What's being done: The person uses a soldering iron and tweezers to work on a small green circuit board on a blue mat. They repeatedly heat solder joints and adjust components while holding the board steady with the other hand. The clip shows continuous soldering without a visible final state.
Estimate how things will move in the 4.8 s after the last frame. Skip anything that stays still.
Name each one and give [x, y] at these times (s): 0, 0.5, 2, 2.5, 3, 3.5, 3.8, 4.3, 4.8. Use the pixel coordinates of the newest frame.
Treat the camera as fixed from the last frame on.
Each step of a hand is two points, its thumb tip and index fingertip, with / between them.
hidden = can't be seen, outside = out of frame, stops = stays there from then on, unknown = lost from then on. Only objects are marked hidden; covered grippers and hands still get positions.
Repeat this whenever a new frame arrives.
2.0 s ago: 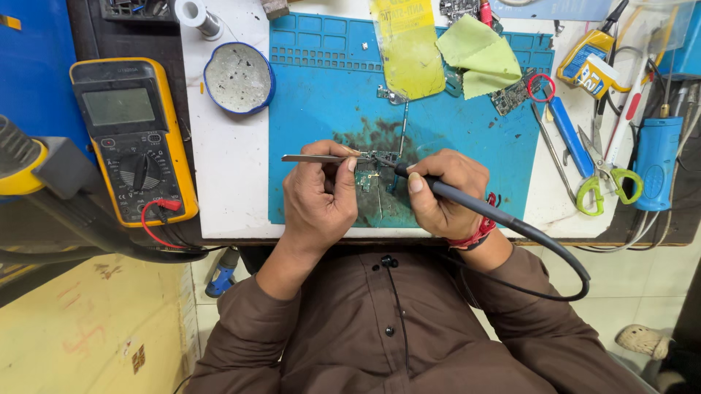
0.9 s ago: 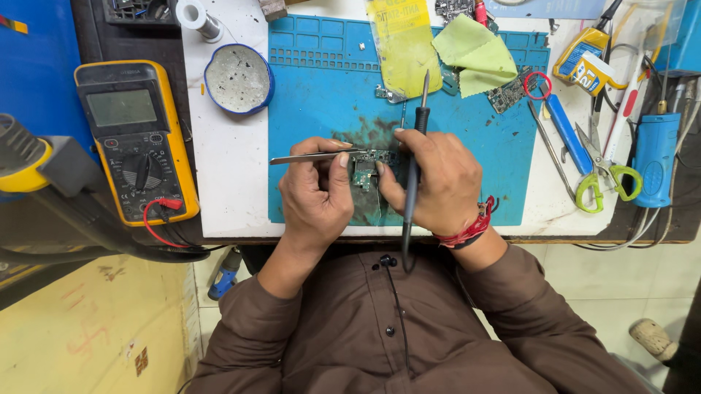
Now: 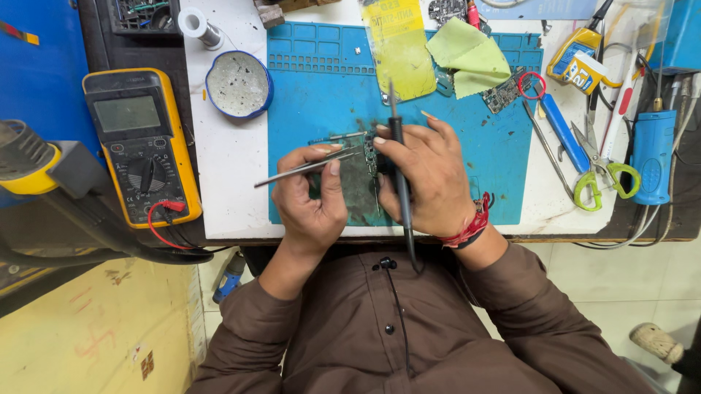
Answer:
grey soldering iron: [401, 175] [416, 169] [447, 189] [450, 189] [451, 191] [446, 196] stops
metal tweezers: [309, 166] [313, 166] [318, 160] [326, 163] stops
small green circuit board: [371, 155] [394, 141] [367, 149] stops
left hand: [334, 159]/[321, 148] [337, 160]/[325, 148] [344, 158]/[333, 148] [354, 159]/[345, 149] stops
right hand: [386, 178]/[380, 142] [397, 161]/[405, 131] [413, 169]/[422, 161] [420, 170]/[429, 172] [419, 170]/[427, 174] [413, 175]/[419, 176] [408, 174]/[415, 173] stops

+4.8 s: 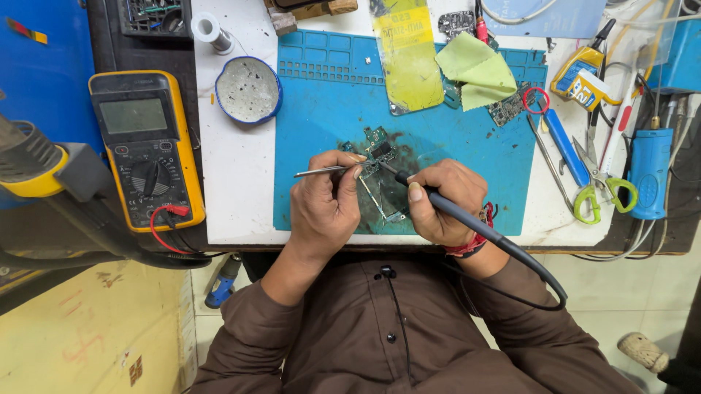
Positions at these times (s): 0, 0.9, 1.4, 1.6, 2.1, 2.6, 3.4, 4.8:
grey soldering iron: [445, 204] [407, 168] [401, 187] [410, 186] [441, 185] [448, 199] [445, 197] [455, 190]
metal tweezers: [332, 169] [328, 170] [313, 172] [310, 172] [328, 171] stops
left hand: [356, 166]/[351, 159] [354, 168]/[344, 157] [341, 168]/[330, 158] [337, 164]/[327, 156] [352, 166]/[347, 159] stops
right hand: [413, 182]/[418, 182] [365, 194]/[392, 136] [391, 183]/[385, 163] [395, 174]/[393, 161] [416, 170]/[438, 151] [415, 184]/[424, 176] [410, 180]/[420, 172] [418, 171]/[426, 172]

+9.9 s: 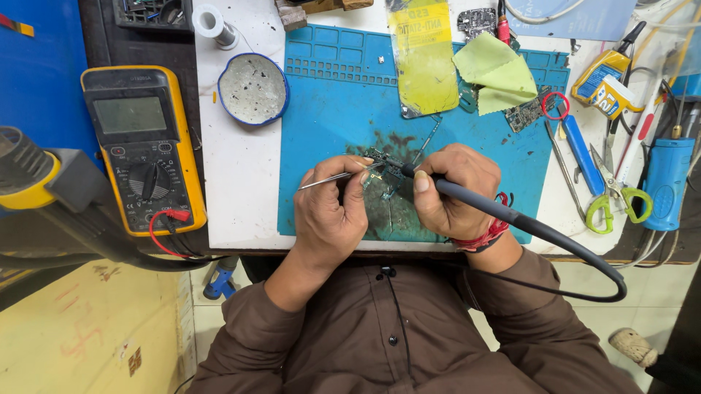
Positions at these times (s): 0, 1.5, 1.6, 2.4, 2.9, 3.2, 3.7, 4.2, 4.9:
grey soldering iron: [459, 193] [456, 197] [455, 198] [464, 194] [461, 192] [462, 193] [460, 191] [458, 196] [406, 170]
metal tweezers: [336, 177] [335, 176] [335, 175] [336, 174] [336, 175] [336, 176] [335, 176] [336, 176] [313, 172]
left hand: [364, 171]/[358, 164] [363, 170]/[356, 163] [363, 169]/[356, 163] [364, 168]/[355, 159] [362, 167]/[355, 160] [363, 168]/[356, 161] [363, 169]/[356, 162] [363, 169]/[357, 164] [338, 170]/[327, 159]
right hand: [418, 169]/[426, 171] [420, 174]/[428, 177] [419, 174]/[427, 177] [426, 171]/[435, 173] [424, 169]/[432, 172] [423, 169]/[433, 172] [423, 168]/[432, 172] [422, 173]/[431, 177] [372, 184]/[389, 143]

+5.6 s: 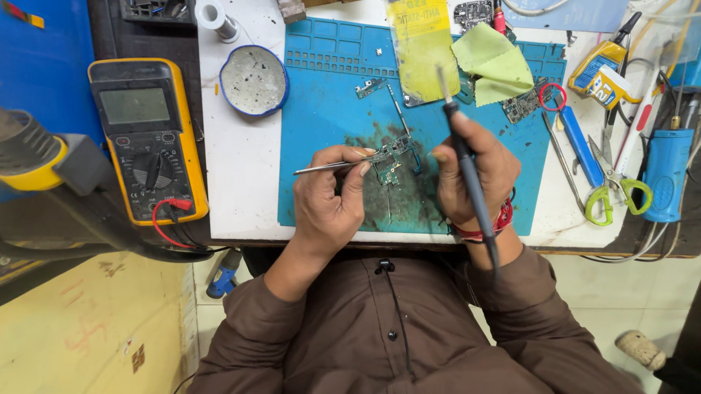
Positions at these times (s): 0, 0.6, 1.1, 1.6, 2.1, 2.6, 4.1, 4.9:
grey soldering iron: [467, 164] [460, 194] [454, 191] stops
right hand: [435, 145]/[462, 114] [428, 172]/[435, 171] [423, 169]/[431, 170] stops

